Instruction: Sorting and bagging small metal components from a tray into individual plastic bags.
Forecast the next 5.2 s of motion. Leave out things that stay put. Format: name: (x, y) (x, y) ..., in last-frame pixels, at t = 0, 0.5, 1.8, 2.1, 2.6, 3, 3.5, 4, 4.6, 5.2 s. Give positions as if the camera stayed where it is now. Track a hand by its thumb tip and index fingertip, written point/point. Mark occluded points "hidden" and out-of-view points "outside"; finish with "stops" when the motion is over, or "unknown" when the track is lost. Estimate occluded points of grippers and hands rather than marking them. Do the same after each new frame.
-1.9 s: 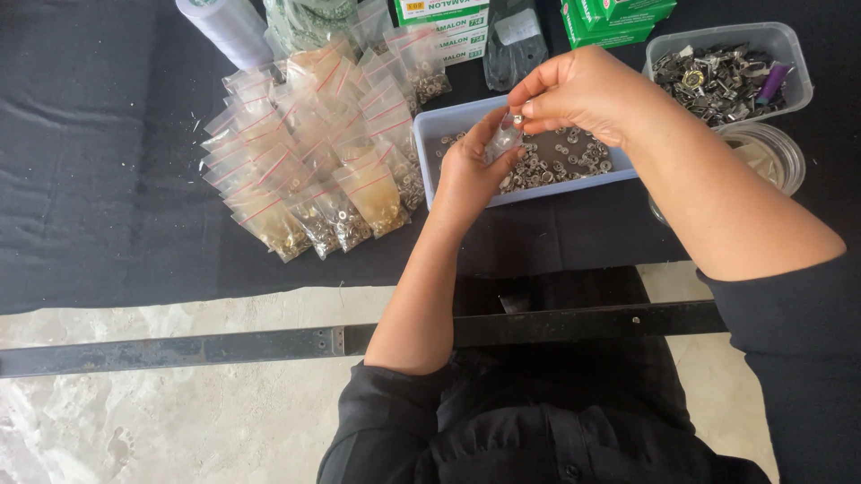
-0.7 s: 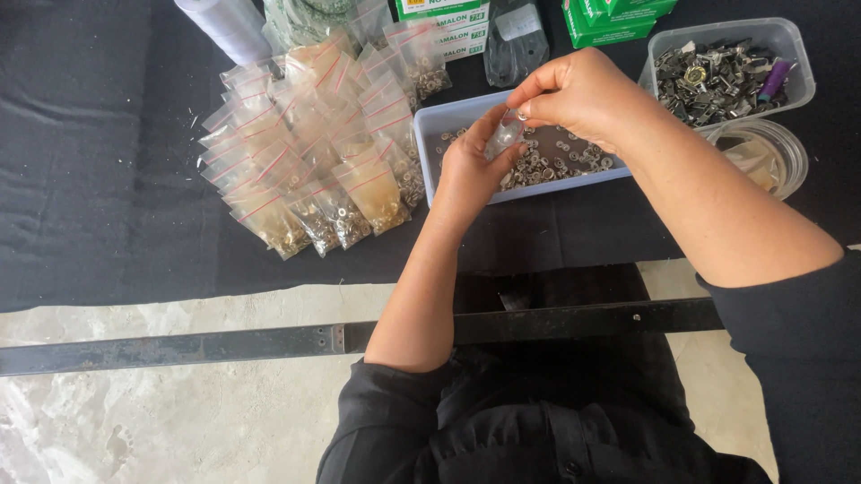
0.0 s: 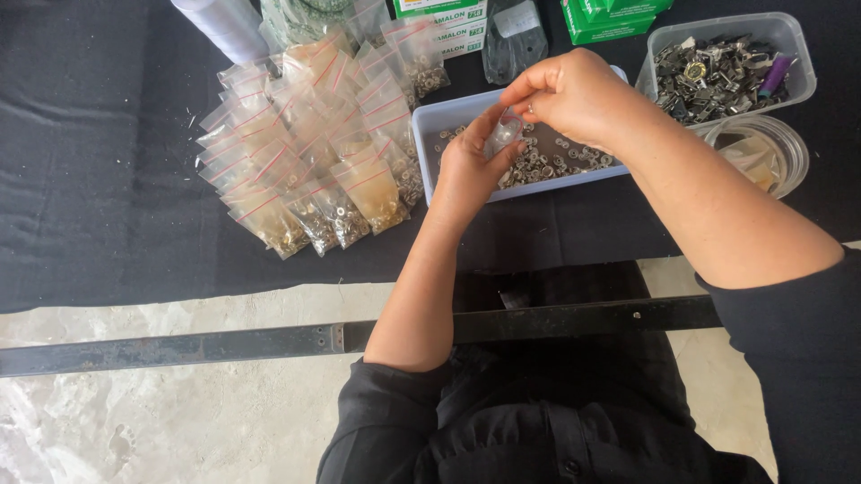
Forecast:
small clear zip bag with red stripe: (503, 134) (503, 135) (482, 115) (492, 121) (502, 130) (500, 133) (499, 134) (517, 138) (543, 142) (535, 160)
bunch of silver snap fasteners: hidden hidden (542, 145) (544, 138) (538, 96) (521, 106) (517, 112) hidden hidden hidden
left hand: (522, 145)/(504, 105) (522, 144)/(505, 102) (500, 128)/(479, 90) (509, 136)/(487, 93) (520, 144)/(503, 99) (521, 145)/(503, 99) (520, 144)/(504, 101) (522, 163)/(509, 87) (545, 185)/(560, 168) (537, 159)/(539, 163)
right hand: (535, 102)/(504, 105) (499, 96)/(476, 82) (547, 154)/(539, 149) (550, 139)/(548, 131) (531, 104)/(525, 98) (522, 112)/(512, 106) (521, 114)/(507, 107) (531, 132)/(532, 132) (556, 121)/(558, 119) (600, 216)/(603, 194)

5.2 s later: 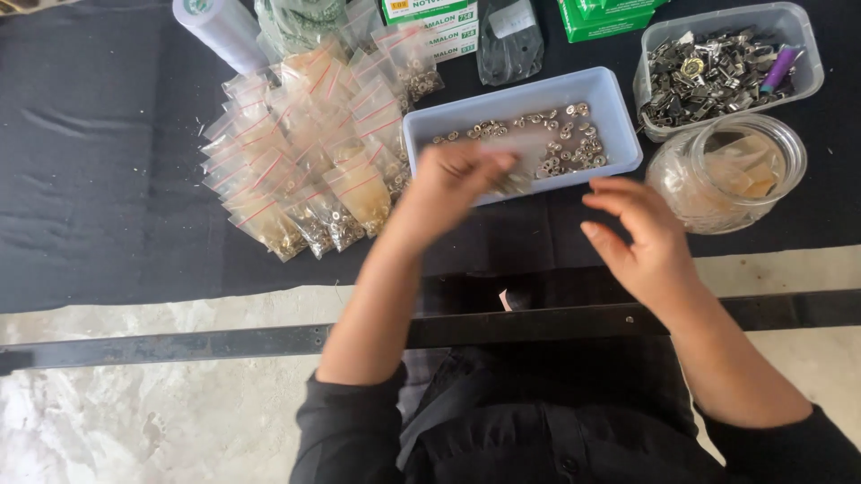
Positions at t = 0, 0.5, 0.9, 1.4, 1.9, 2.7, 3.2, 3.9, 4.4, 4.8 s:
small clear zip bag with red stripe: (515, 164) (423, 57) (420, 68) (407, 67) stops
small clear zip bag with red stripe: hidden hidden hidden hidden hidden (659, 168) (534, 130) (531, 160) (538, 178) (541, 199)
left hand: (514, 164)/(517, 167) (428, 53)/(428, 47) (401, 49)/(401, 34) (539, 159)/(528, 126) (525, 192)/(529, 193) (603, 207)/(597, 117) (509, 154)/(524, 157) (524, 176)/(523, 169) (537, 191)/(537, 168) (541, 222)/(555, 176)
right hand: (582, 220)/(584, 197) (579, 274)/(573, 254) (584, 272)/(577, 255) (614, 270)/(614, 264) (736, 165)/(714, 166) (711, 145)/(699, 148) (577, 123)/(572, 123) (564, 159)/(560, 143) (549, 194)/(536, 174) (566, 204)/(533, 200)

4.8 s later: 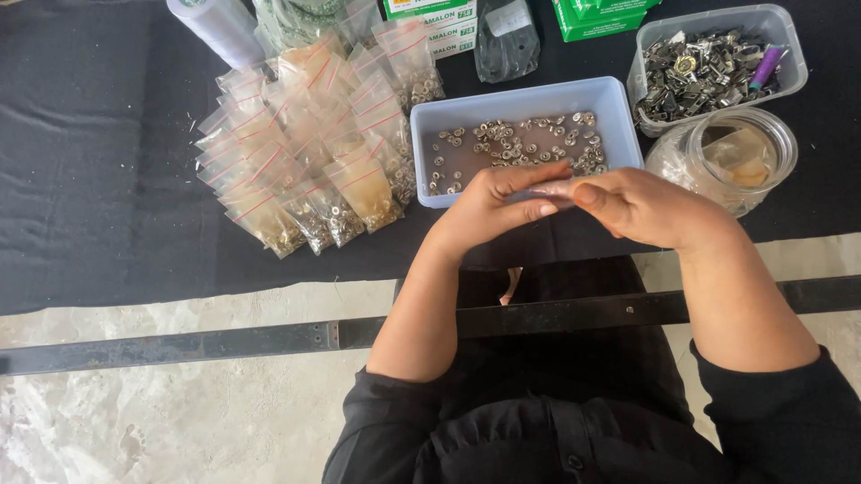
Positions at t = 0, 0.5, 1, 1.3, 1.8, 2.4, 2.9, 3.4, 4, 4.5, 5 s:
small clear zip bag with red stripe: (552, 190) (494, 186) (439, 146) (427, 143) (437, 138) (466, 126) (481, 137) (488, 140) stops
bunch of silver snap fasteners: hidden hidden hidden hidden hidden (531, 163) (531, 151) (537, 122) (522, 111) (527, 97) (512, 112)
left hand: (552, 212)/(564, 167) (504, 192)/(520, 162) (423, 151)/(433, 100) (399, 154)/(407, 99) (420, 148)/(418, 99) (489, 144)/(454, 91) (504, 152)/(482, 105) (506, 155)/(489, 109) stops
right hand: (579, 192)/(541, 192) (559, 155)/(534, 165) (505, 150)/(491, 149) (406, 167)/(425, 168) (515, 178)/(514, 185) (531, 181)/(532, 164) (531, 159)/(520, 154) (540, 129)/(529, 111) (524, 108)/(514, 102) (519, 111)/(507, 104) (516, 113)/(505, 107)

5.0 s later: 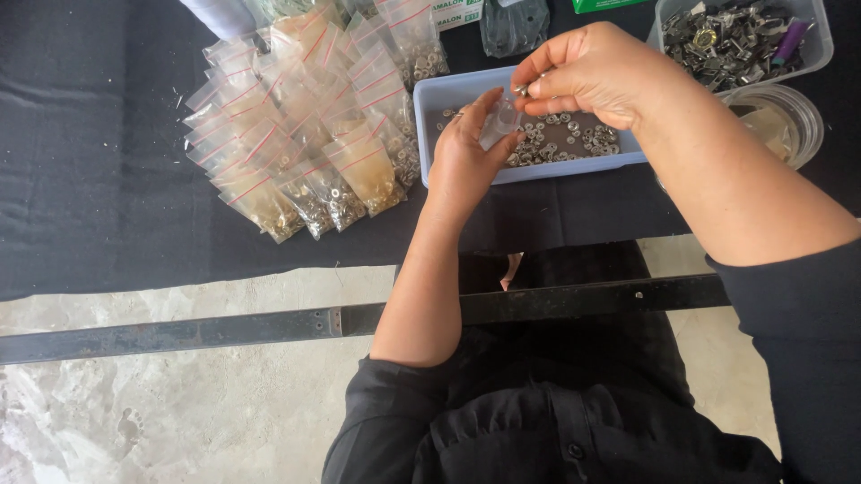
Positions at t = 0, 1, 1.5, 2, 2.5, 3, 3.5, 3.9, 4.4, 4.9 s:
left hand: (519, 136)/(499, 91) (518, 134)/(498, 91) (517, 134)/(497, 93) (517, 133)/(497, 92) (517, 133)/(496, 94) (518, 133)/(498, 93) (517, 134)/(498, 94) (517, 132)/(495, 95) (514, 131)/(491, 91) (503, 125)/(479, 85)
right hand: (528, 91)/(516, 84) (527, 94)/(517, 86) (527, 99)/(510, 87) (526, 102)/(509, 93) (523, 106)/(505, 86) (523, 86)/(509, 81) (538, 86)/(500, 82) (506, 90)/(479, 86) (509, 58)/(491, 53) (523, 166)/(507, 145)

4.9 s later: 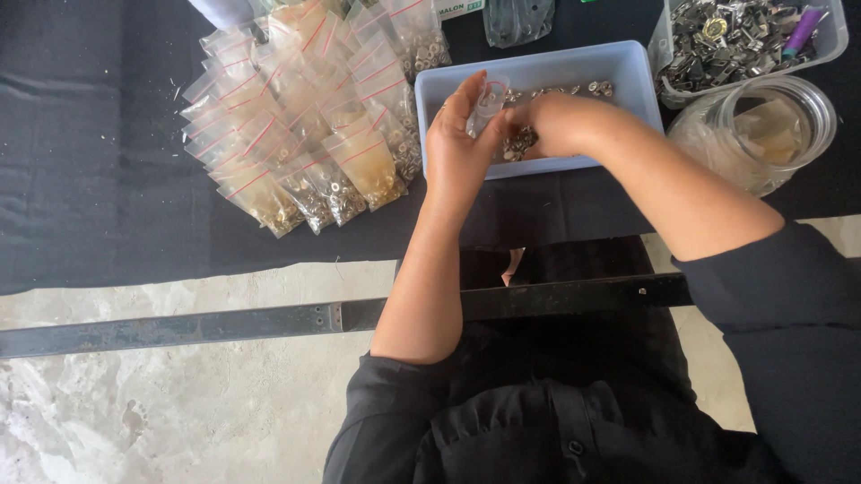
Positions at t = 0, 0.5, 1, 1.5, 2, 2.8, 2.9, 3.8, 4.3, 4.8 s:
small clear zip bag with red stripe: (487, 108) (487, 106) (489, 107) (496, 113) (499, 114) (500, 114) (501, 113) (502, 115) (494, 103) (498, 135)
bunch of silver snap fasteners: hidden (547, 119) (563, 93) (552, 83) (519, 84) (533, 78) (533, 81) hidden hidden hidden
left hand: (506, 115)/(482, 74) (507, 116)/(482, 76) (509, 119)/(485, 79) (515, 121)/(495, 82) (518, 122)/(498, 81) (517, 124)/(498, 83) (519, 123)/(498, 84) (519, 124)/(495, 88) (514, 118)/(493, 77) (469, 102)/(492, 64)
right hand: (527, 158)/(510, 137) (545, 115)/(533, 106) (560, 103)/(549, 80) (557, 86)/(542, 69) (523, 86)/(514, 72) (525, 91)/(511, 75) (525, 93)/(508, 77) (526, 87)/(495, 95) (527, 52)/(509, 50) (520, 112)/(508, 85)

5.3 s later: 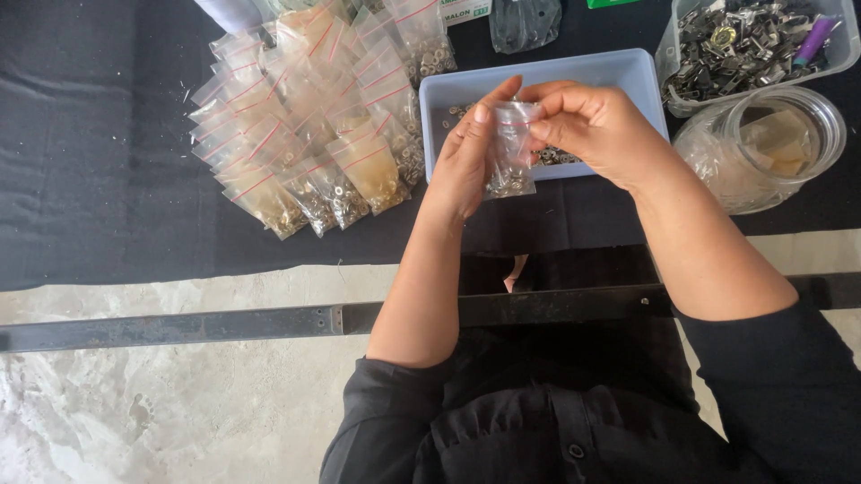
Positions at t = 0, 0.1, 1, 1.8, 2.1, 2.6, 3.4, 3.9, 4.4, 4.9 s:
small clear zip bag with red stripe: (511, 149) (518, 143) (553, 140) (425, 23) (419, 30) stops
small clear zip bag with red stripe: hidden hidden hidden hidden hidden hidden hidden (772, 119) (706, 83) (547, 184)
left hand: (486, 108)/(518, 82) (494, 119)/(525, 83) (560, 139)/(561, 151) (440, 34)/(437, 14) (403, 23)/outside (506, 86)/(497, 39) (485, 116)/(487, 81) (493, 116)/(498, 82) (556, 162)/(588, 153) (539, 134)/(567, 130)
right hand: (534, 129)/(530, 128) (542, 119)/(544, 119) (608, 171)/(611, 145) (584, 234)/(582, 208) (587, 232)/(584, 208) (636, 216)/(634, 210) (756, 155)/(749, 158) (790, 126)/(787, 130) (707, 111)/(711, 101) (571, 179)/(543, 187)

